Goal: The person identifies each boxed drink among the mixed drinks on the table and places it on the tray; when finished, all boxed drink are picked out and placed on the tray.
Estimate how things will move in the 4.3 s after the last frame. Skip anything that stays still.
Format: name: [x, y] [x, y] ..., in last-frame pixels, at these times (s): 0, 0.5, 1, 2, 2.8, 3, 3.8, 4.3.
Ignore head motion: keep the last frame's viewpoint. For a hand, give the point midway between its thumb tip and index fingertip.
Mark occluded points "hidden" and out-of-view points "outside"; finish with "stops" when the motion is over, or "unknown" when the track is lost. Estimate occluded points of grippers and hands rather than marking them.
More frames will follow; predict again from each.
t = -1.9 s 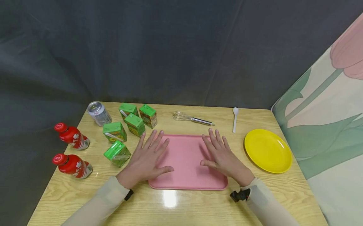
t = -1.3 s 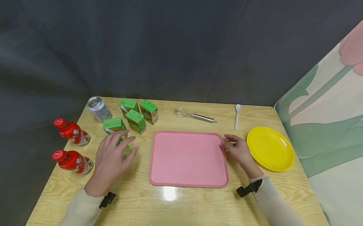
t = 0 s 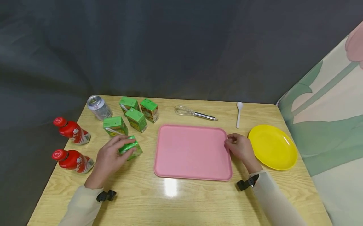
green drink box: [130, 148] [163, 136] [210, 135] [216, 136] stops
green drink box: [115, 126] [115, 126] [115, 126] [115, 126] [118, 127] [118, 128] [121, 135] [124, 138]
left hand: [139, 146] [174, 138] [221, 137] [228, 136] [126, 124] [123, 124] [127, 129] [131, 136]

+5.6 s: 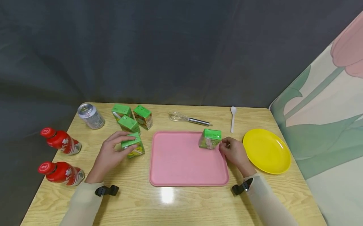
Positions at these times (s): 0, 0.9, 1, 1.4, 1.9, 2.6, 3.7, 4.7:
green drink box: [132, 145] [179, 135] [182, 135] [187, 138] stops
green drink box: [129, 125] [129, 125] [129, 125] [129, 125] [129, 125] [131, 129] [128, 134] [128, 136]
left hand: [140, 143] [187, 134] [190, 134] [197, 138] [189, 132] [137, 126] [135, 130] [135, 132]

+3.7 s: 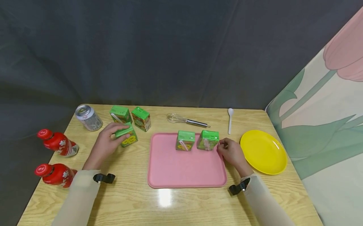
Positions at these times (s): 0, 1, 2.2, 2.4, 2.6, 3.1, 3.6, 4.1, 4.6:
green drink box: [126, 135] [126, 137] [154, 137] [157, 138] [161, 139] stops
green and brown drink box: [141, 119] [141, 119] [141, 119] [141, 119] [141, 119] [141, 119] [141, 119] [143, 119] [141, 128]
left hand: [134, 132] [134, 134] [163, 135] [167, 136] [171, 137] [173, 138] [152, 118] [149, 118] [153, 122]

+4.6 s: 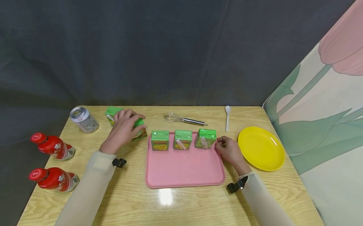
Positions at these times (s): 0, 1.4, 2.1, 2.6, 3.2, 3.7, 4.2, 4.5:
green and brown drink box: [137, 129] [131, 139] [131, 141] [150, 155] [186, 160] [202, 160] stops
left hand: [149, 123] [138, 135] [138, 138] [158, 155] [195, 161] [211, 161] [211, 163] [196, 151]

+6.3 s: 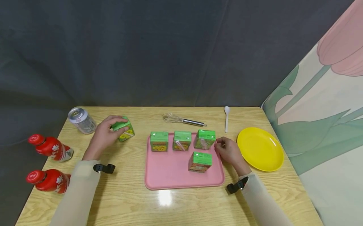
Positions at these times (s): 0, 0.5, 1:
green drink box: [123, 129] [125, 132] [127, 140]
left hand: [132, 124] [132, 128] [135, 137]

